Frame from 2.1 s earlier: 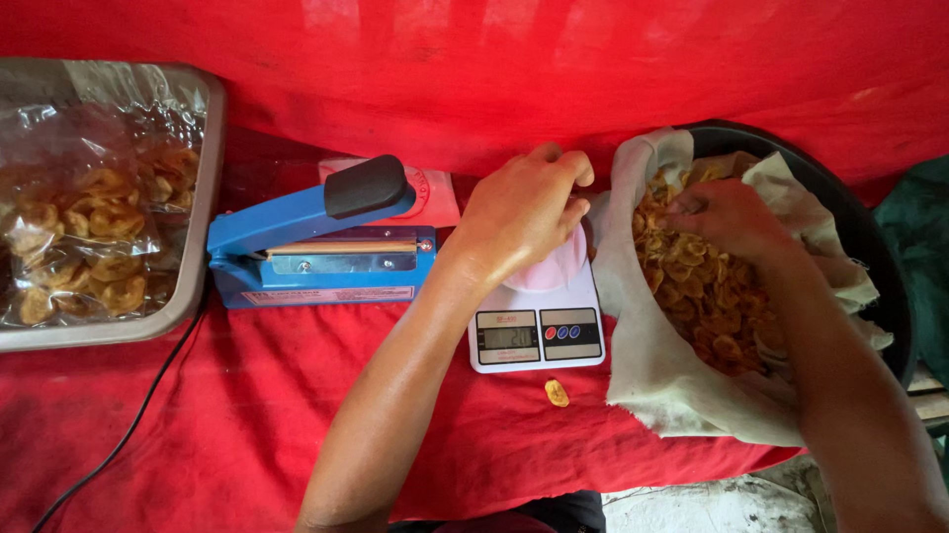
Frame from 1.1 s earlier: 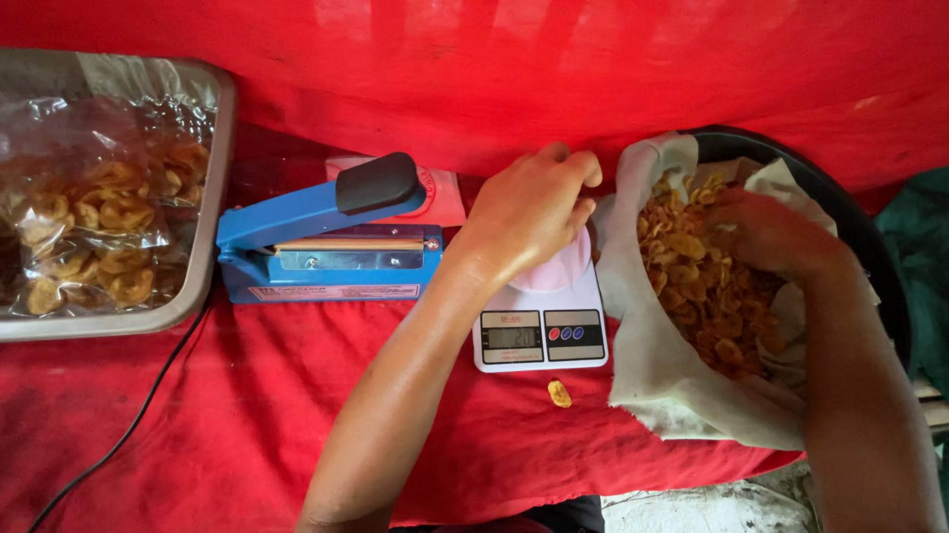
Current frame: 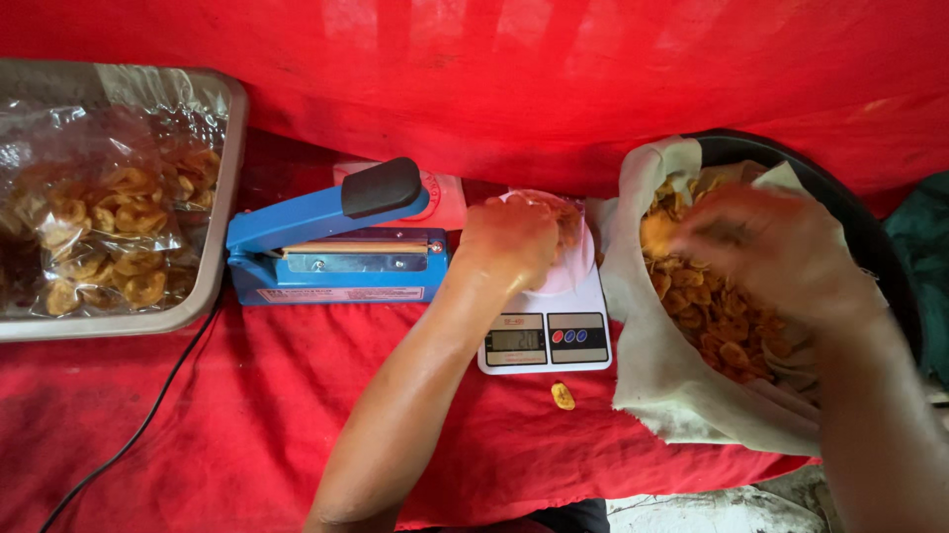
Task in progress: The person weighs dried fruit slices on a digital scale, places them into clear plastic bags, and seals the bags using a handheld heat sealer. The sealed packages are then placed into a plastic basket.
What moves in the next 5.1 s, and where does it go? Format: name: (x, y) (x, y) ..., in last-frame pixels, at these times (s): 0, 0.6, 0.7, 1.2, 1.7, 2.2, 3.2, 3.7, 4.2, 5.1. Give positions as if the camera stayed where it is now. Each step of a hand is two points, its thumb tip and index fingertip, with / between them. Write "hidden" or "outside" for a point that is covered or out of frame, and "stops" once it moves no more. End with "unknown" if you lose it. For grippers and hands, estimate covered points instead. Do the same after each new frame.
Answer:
clear plastic bag of dried fruit slices: (564, 230) (564, 233) (563, 232) (564, 243) (557, 250) stops
yellow dried fruit slice: (657, 234) (602, 253) (593, 257) (550, 272) (550, 272) hidden hidden hidden hidden hidden
yellow dried fruit slice: hidden hidden hidden (611, 244) (555, 261) (542, 284) (542, 284) (542, 284) hidden hidden
yellow dried fruit slice: hidden hidden hidden hidden hidden hidden hidden (707, 223) (549, 294) (545, 287)
left hand: (564, 235)/(539, 232) (558, 234)/(550, 238) (554, 229)/(546, 231) (542, 250)/(547, 238) (535, 225)/(530, 207) (529, 239)/(526, 212) (543, 234)/(530, 214) (537, 239)/(529, 213) (532, 232)/(526, 210) (530, 223)/(523, 209)
right hand: (683, 246)/(687, 227) (567, 305)/(560, 276) (574, 307)/(559, 273) (614, 258)/(617, 232) (575, 306)/(568, 292) (682, 209)/(687, 200) (728, 238)/(721, 224) (721, 225)/(718, 217) (566, 332)/(560, 318) (726, 232)/(715, 223)

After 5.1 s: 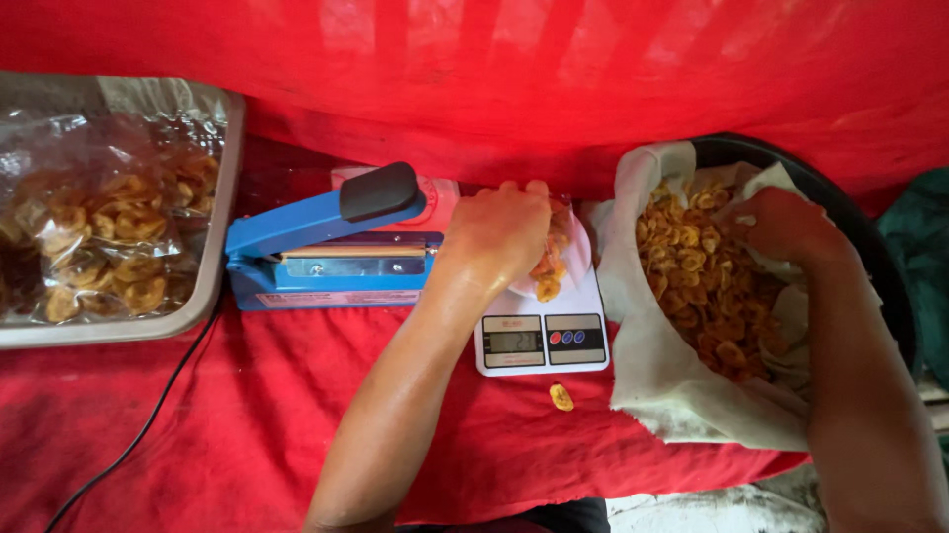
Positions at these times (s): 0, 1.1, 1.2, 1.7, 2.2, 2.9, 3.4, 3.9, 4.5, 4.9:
clear plastic bag of dried fruit slices: (555, 247) (551, 245) (552, 245) (553, 244) (552, 248) (578, 202) (564, 195) (545, 184) (549, 201) (557, 194)
left hand: (531, 222)/(525, 209) (527, 224)/(522, 206) (527, 218)/(521, 206) (527, 219)/(519, 206) (537, 219)/(532, 182) (564, 248)/(572, 193) (558, 234)/(560, 191) (556, 228)/(541, 176) (543, 242)/(547, 195) (465, 163)/(469, 135)
right hand: (728, 231)/(717, 221) (696, 205)/(710, 196) (698, 204)/(709, 189) (611, 273)/(614, 268) (576, 248)/(582, 225) (660, 73)/(634, 56) (584, 164)/(575, 154) (578, 163)/(577, 168) (589, 170)/(572, 159) (596, 176)/(584, 167)

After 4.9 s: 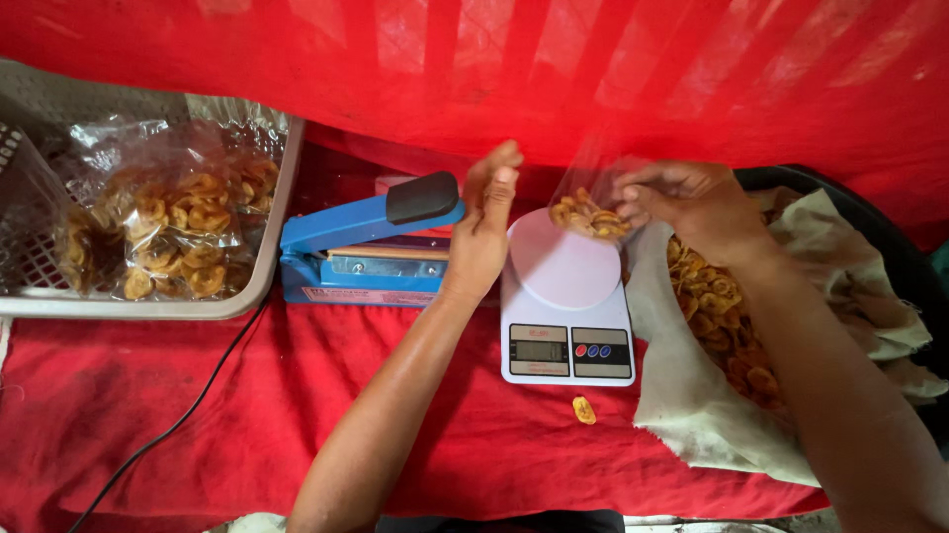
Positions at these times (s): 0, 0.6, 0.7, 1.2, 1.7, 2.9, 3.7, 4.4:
clear plastic bag of dried fruit slices: (592, 207) (575, 255) stops
yellow dried fruit slice: hidden hidden hidden hidden hidden (712, 268) (572, 279) (572, 279)
left hand: (504, 174)/(510, 149) (527, 181)/(535, 160) (529, 178)/(537, 159) (528, 180)/(538, 164) (531, 188)/(542, 173) (536, 191)/(548, 180) stops
right hand: (631, 191)/(620, 183) (755, 157)/(748, 139) (803, 120)/(799, 118) (746, 133)/(746, 137) (751, 248)/(749, 254) (723, 279)/(728, 267) (669, 219)/(645, 219) (642, 305)/(617, 250)

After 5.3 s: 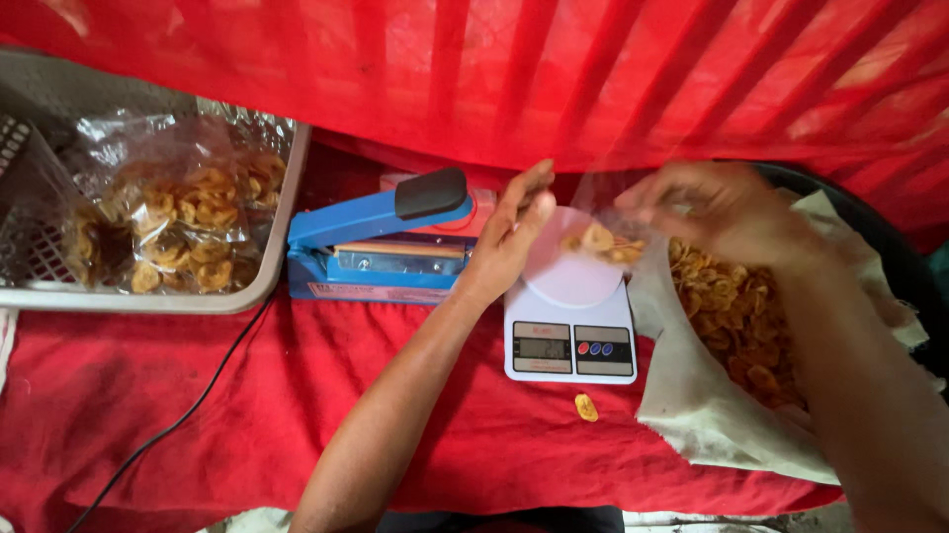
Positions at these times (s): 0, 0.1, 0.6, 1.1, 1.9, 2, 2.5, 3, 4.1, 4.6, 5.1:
clear plastic bag of dried fruit slices: (605, 230) (617, 234) (589, 228) (588, 204) (602, 216) (602, 224) (552, 229) (494, 229) (410, 253) (398, 259) (397, 258)
left hand: (551, 200)/(550, 161) (567, 239)/(556, 178) (556, 206)/(578, 208) (556, 195)/(556, 175) (585, 220)/(533, 152) (584, 223)/(567, 155) (544, 236)/(553, 204) (483, 252)/(452, 202) (423, 294)/(385, 262) (411, 289)/(381, 270) (409, 295)/(376, 272)
right hand: (642, 213)/(640, 214) (667, 195)/(666, 192) (653, 191)/(645, 181) (630, 172)/(622, 173) (624, 167)/(614, 176) (611, 175)/(606, 173) (554, 160)/(544, 153) (491, 167)/(486, 227) (359, 193)/(350, 187) (332, 198)/(346, 183) (345, 195)/(358, 190)

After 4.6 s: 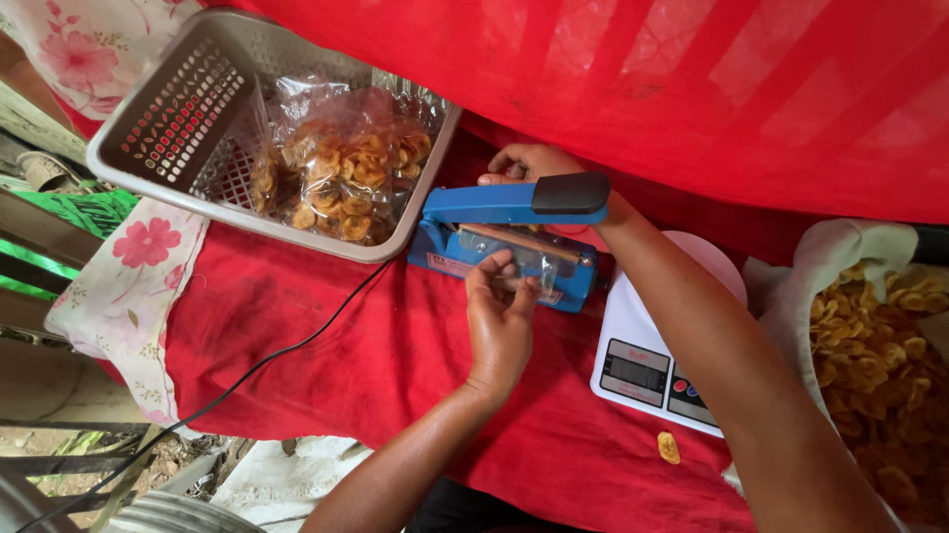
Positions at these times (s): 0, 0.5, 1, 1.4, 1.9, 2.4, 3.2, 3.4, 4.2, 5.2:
clear plastic bag of dried fruit slices: (523, 249) (523, 248) (520, 245) (519, 247) (518, 242) (519, 230) stops
right hand: (482, 181)/(493, 172) (492, 181)/(501, 180) (501, 165)/(497, 162) (538, 122)/(517, 109) (514, 213)/(490, 195) (533, 227)/(500, 209) (548, 238)/(507, 218) (547, 237)/(506, 217) stops

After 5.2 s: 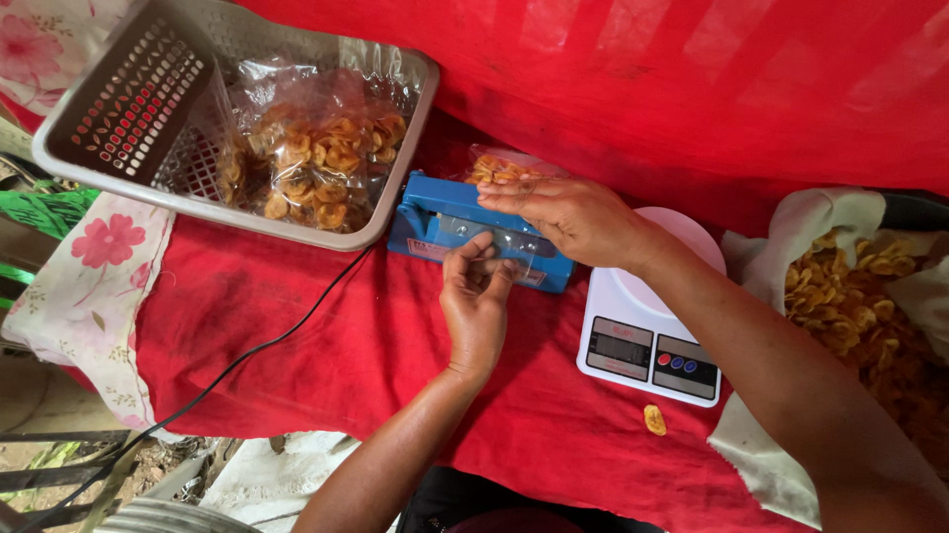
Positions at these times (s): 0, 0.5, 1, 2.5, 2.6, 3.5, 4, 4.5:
clear plastic bag of dried fruit slices: (501, 212) (502, 212) (502, 212) (505, 212) (506, 212) (502, 214) (503, 235) (499, 237)
right hand: (521, 221)/(483, 200) (522, 221)/(483, 198) (522, 222)/(484, 199) (525, 222)/(485, 202) (524, 222)/(486, 202) (522, 224)/(484, 204) (527, 187)/(499, 159) (535, 165)/(514, 165)

